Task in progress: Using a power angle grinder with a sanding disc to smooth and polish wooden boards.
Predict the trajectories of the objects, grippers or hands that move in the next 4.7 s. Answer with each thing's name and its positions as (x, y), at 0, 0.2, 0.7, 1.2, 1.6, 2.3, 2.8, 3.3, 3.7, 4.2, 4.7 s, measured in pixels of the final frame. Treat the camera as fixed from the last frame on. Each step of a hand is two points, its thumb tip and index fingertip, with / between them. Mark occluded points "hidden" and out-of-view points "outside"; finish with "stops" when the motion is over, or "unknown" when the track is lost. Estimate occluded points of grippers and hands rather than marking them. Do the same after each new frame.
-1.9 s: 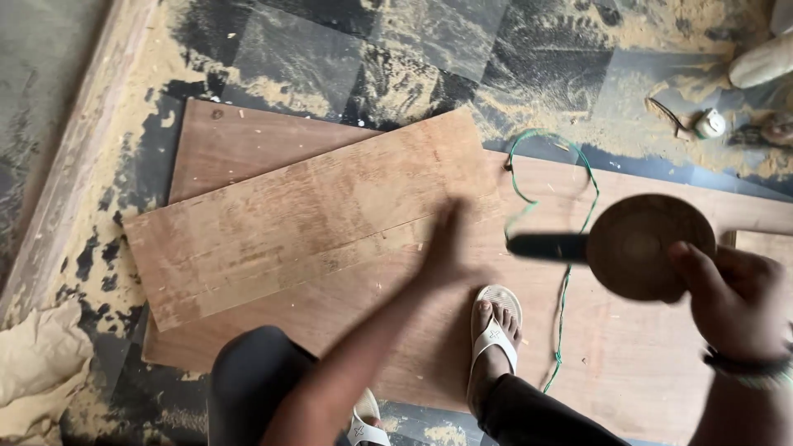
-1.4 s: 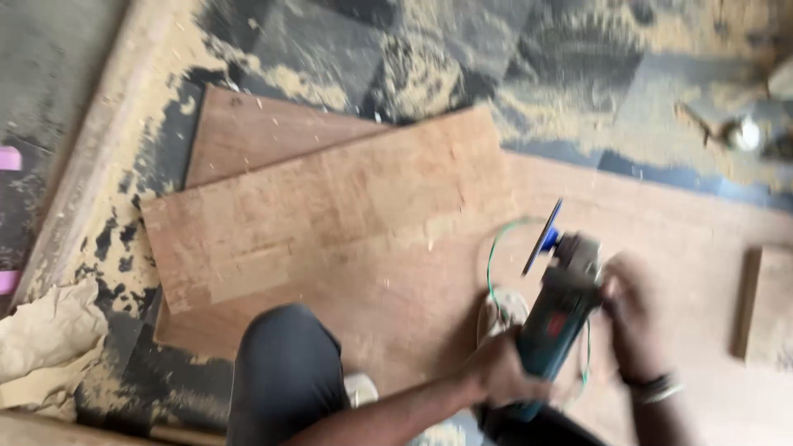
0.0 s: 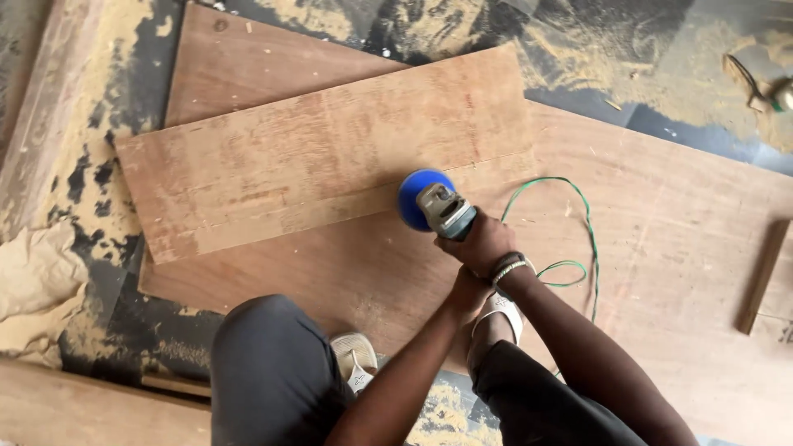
angle grinder with blue sanding disc: (454, 221) (486, 206) (494, 202) (491, 198) (478, 198) (496, 197) (496, 203) (449, 217) (403, 237) (411, 214) (410, 204)
left hand: (510, 280)/(509, 263) (534, 271)/(525, 256) (534, 262)/(523, 246) (529, 257)/(522, 246) (519, 256)/(513, 244) (536, 254)/(526, 240) (533, 262)/(524, 248) (503, 362)/(477, 328) (503, 370)/(486, 310) (528, 372)/(504, 322) (491, 372)/(474, 320)
right hand: (437, 242)/(464, 220) (468, 227)/(501, 213) (478, 218)/(510, 208) (472, 217)/(504, 209) (463, 217)/(493, 206) (475, 214)/(508, 203) (475, 218)/(509, 207) (437, 242)/(467, 215) (403, 268)/(424, 229) (413, 248)/(429, 205) (405, 237)/(432, 197)

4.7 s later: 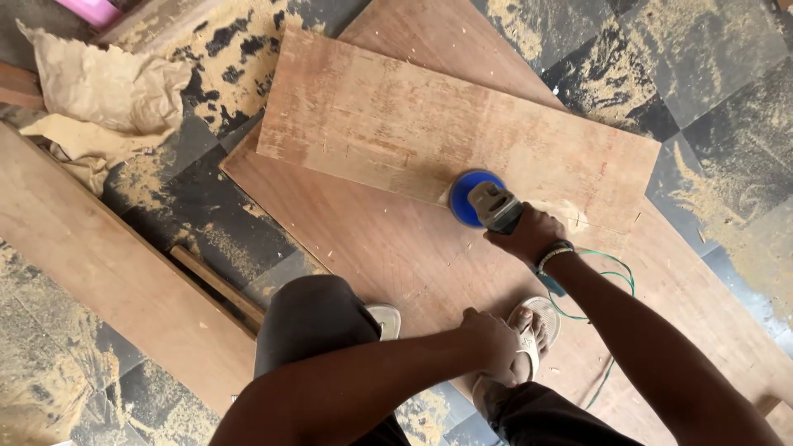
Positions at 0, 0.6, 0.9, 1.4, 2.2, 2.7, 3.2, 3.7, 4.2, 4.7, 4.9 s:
angle grinder with blue sanding disc: (502, 214) (523, 220) (511, 208) (496, 201) (362, 168) (351, 165) (347, 156) (324, 158) (285, 152) (273, 122) (271, 129)
left hand: (511, 390)/(500, 340) (545, 390)/(555, 333) (562, 395)/(560, 324) (555, 390)/(542, 339) (492, 359)/(476, 324) (485, 365)/(472, 320) (477, 361)/(459, 335) (476, 362)/(455, 332) (463, 357)/(447, 314) (452, 355)/(440, 313) (446, 349)/(436, 309)
right hand: (486, 239)/(520, 219) (506, 245)/(536, 220) (497, 235)/(530, 212) (484, 228)/(515, 201) (356, 197)/(383, 157) (348, 198)/(377, 160) (344, 189)/(372, 147) (325, 192)/(349, 152) (287, 184)/(309, 142) (271, 157)/(299, 120) (272, 162)/(298, 124)

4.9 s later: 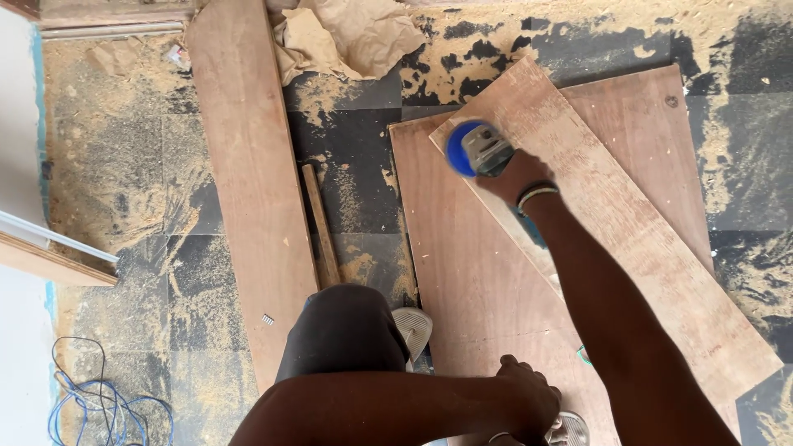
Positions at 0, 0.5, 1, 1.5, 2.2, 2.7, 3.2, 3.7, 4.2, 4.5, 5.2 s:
angle grinder with blue sanding disc: (493, 159) (491, 160) (512, 196) (523, 215) (544, 293) (612, 395) outside outside outside outside outside
plywood board with black leaf logo on one side: (602, 242) (602, 242) (602, 242) (602, 242) (602, 242) (602, 242) (602, 242) (602, 242) (602, 242) (582, 263) (555, 273)
left hand: outside/(537, 404) outside/(538, 400) (552, 423)/(539, 357) outside/(499, 394) outside/(503, 430) outside outside outside outside (678, 372)/(721, 319) (593, 285)/(641, 242)
right hand: (477, 185)/(513, 167) (471, 186)/(508, 166) (494, 220)/(534, 198) (505, 243)/(545, 222) (527, 316)/(565, 298) (587, 406)/(626, 411) outside outside outside outside outside

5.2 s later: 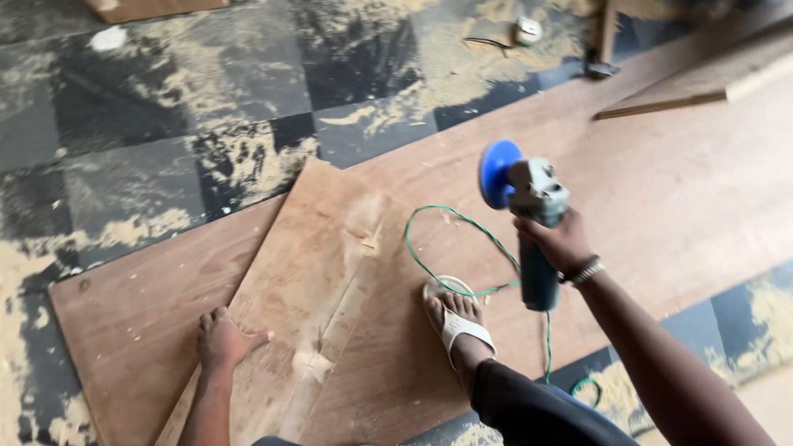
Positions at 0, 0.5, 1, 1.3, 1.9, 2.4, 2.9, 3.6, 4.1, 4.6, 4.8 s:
angle grinder with blue sanding disc: (539, 213) (514, 222) (521, 215) (539, 209) (600, 190) (460, 239) (396, 266) (330, 240) (338, 252) (368, 271) (369, 284)
plywood board with black leaf logo on one side: (301, 320) (327, 335) (335, 336) (311, 321) (251, 320) (231, 337) stops
left hand: (272, 337)/(220, 313) (296, 343)/(256, 323) (299, 345)/(259, 331) (273, 341)/(245, 346) (327, 332)/(317, 306) (475, 349)/(437, 300) (434, 323)/(399, 301) (396, 253)/(381, 242) (399, 268)/(389, 257) (424, 294)/(413, 282) (431, 300)/(418, 290)
right hand: (520, 222)/(528, 215) (495, 232)/(506, 219) (503, 226)/(511, 214) (518, 220)/(522, 209) (580, 198)/(585, 180) (455, 245)/(449, 230) (388, 270)/(378, 261) (325, 268)/(346, 235) (330, 277)/(349, 229) (362, 292)/(379, 251) (366, 306)/(383, 275)

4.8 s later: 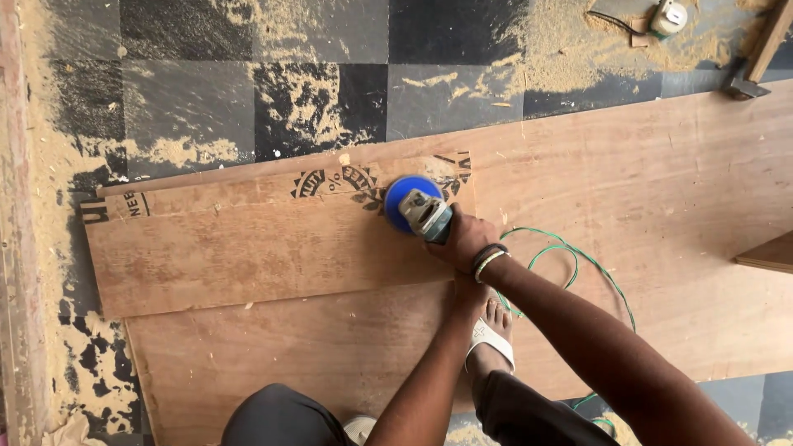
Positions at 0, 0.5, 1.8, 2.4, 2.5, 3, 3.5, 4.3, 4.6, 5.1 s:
angle grinder with blue sanding disc: (432, 221) (482, 206) (424, 195) (443, 203) (452, 200) (450, 198) (410, 202) (365, 213) stops
left hand: (493, 258)/(481, 242) (523, 260)/(520, 247) (480, 229)/(466, 213) (496, 244)/(489, 234) (502, 246)/(494, 238) (499, 246)/(488, 241) (466, 234)/(459, 222) (433, 232)/(422, 226) (427, 230)/(419, 225) (424, 226)/(412, 216)
right hand: (425, 244)/(451, 216) (467, 221)/(500, 208) (411, 218)/(445, 188) (427, 225)/(461, 202) (435, 222)/(467, 201) (433, 219)/(466, 200) (398, 227)/(426, 200) (357, 243)/(380, 206) stops

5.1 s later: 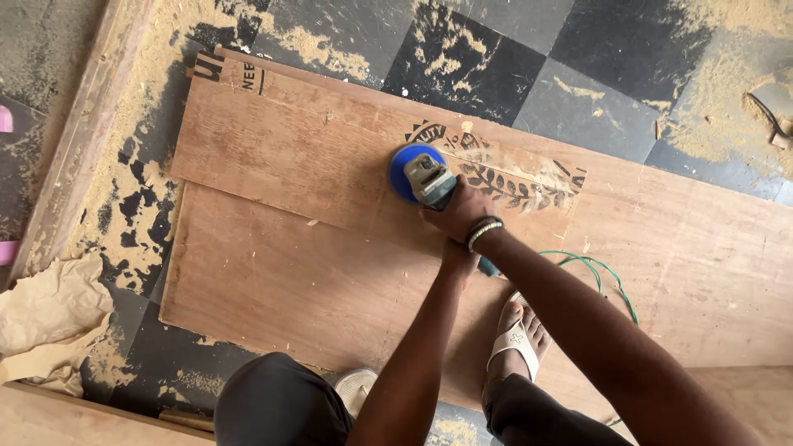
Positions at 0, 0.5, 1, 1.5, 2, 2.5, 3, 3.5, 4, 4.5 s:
angle grinder with blue sanding disc: (435, 187) (431, 178) (350, 134) (360, 127) (398, 158) (451, 179) (329, 166) (253, 138) (251, 149) (283, 143)
left hand: (489, 227)/(476, 211) (485, 208)/(472, 200) (413, 168)/(411, 172) (421, 175)/(418, 174) (458, 209)/(450, 206) (474, 259)/(460, 244) (379, 216)/(382, 218) (303, 178)/(309, 171) (308, 177)/(314, 170) (337, 174)/(334, 163)
right hand: (424, 214)/(459, 188) (420, 207)/(454, 177) (335, 164)/(368, 134) (341, 159)/(377, 130) (376, 189)/(411, 165) (418, 199)/(453, 195) (295, 190)/(339, 168) (228, 166)/(269, 140) (226, 174)/(258, 140) (261, 169)/(297, 141)

